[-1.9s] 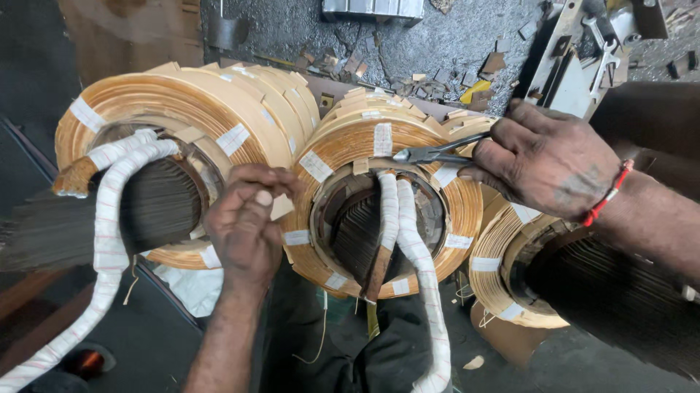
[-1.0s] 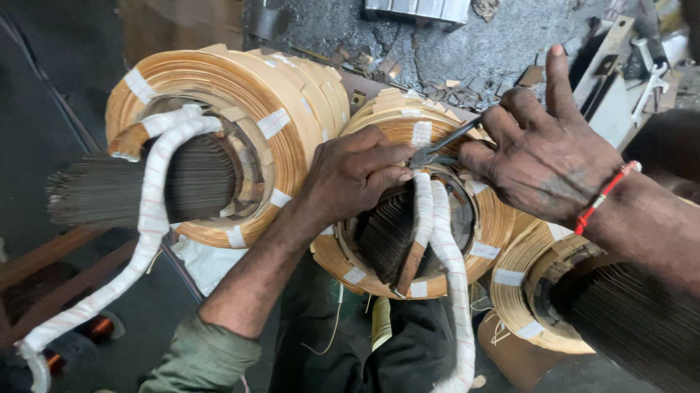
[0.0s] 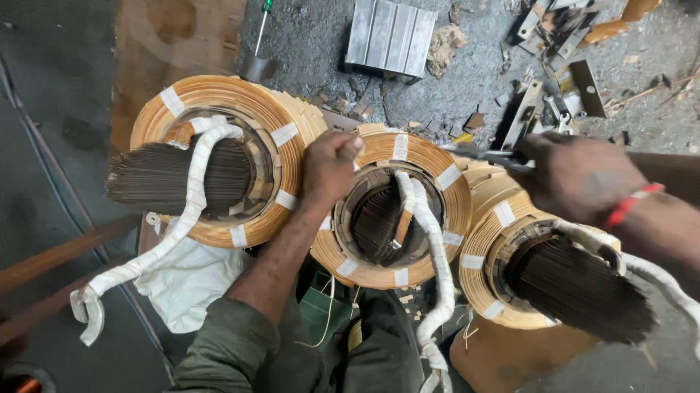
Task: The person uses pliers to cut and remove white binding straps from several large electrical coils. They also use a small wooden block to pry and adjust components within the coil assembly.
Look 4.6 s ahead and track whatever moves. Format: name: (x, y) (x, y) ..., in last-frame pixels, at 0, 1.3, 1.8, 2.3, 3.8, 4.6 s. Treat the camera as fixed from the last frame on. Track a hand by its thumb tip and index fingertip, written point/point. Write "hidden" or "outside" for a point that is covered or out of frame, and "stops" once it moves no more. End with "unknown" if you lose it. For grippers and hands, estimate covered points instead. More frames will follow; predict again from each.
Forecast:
metal cutting pliers: (481, 154) (265, 116) (265, 115) (281, 124) (297, 159) (293, 156)
left hand: (365, 141)/(367, 144) (207, 130)/(213, 107) (211, 128)/(215, 110) (211, 109)/(216, 110) (258, 139)/(274, 128) (263, 139)/(272, 137)
right hand: (526, 174)/(538, 159) (279, 132)/(296, 116) (283, 120)/(286, 105) (312, 105)/(311, 93) (289, 187)/(314, 190) (307, 180)/(315, 170)

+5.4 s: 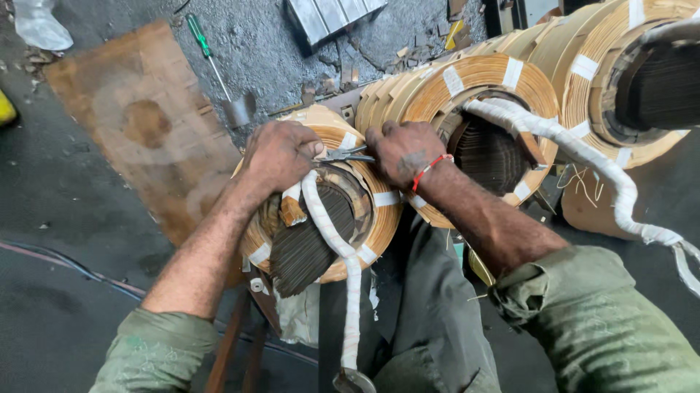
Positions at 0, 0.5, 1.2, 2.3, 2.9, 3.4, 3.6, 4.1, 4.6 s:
metal cutting pliers: (346, 155) (379, 120) (353, 141) (332, 128) (329, 124) (314, 124) (315, 124) (326, 117) (393, 121)
left hand: (321, 146)/(321, 140) (328, 144)/(329, 142) (314, 159)/(317, 153) (305, 161)/(314, 156) (308, 156)/(312, 152) (302, 151)/(302, 163) (307, 152)/(308, 157) (307, 162)/(306, 151) (316, 160)/(345, 148)
right hand: (374, 152)/(373, 137) (348, 154)/(351, 146) (347, 164)/(349, 151) (317, 164)/(337, 149) (314, 154)/(322, 141) (309, 147)/(320, 133) (307, 145)/(316, 129) (303, 147)/(317, 129) (366, 136)/(370, 123)

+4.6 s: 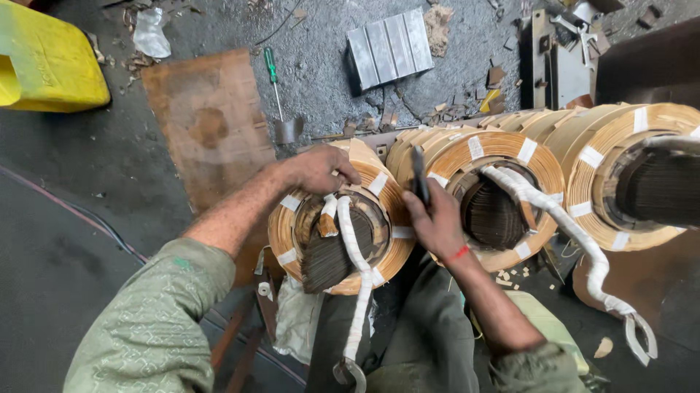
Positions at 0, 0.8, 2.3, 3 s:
metal cutting pliers: (419, 175) (530, 337) hidden (610, 365)
left hand: (351, 192)/(376, 187) (248, 299)/(246, 281) outside outside
right hand: (395, 182)/(400, 173) (532, 352)/(533, 343) outside (603, 385)/(604, 391)

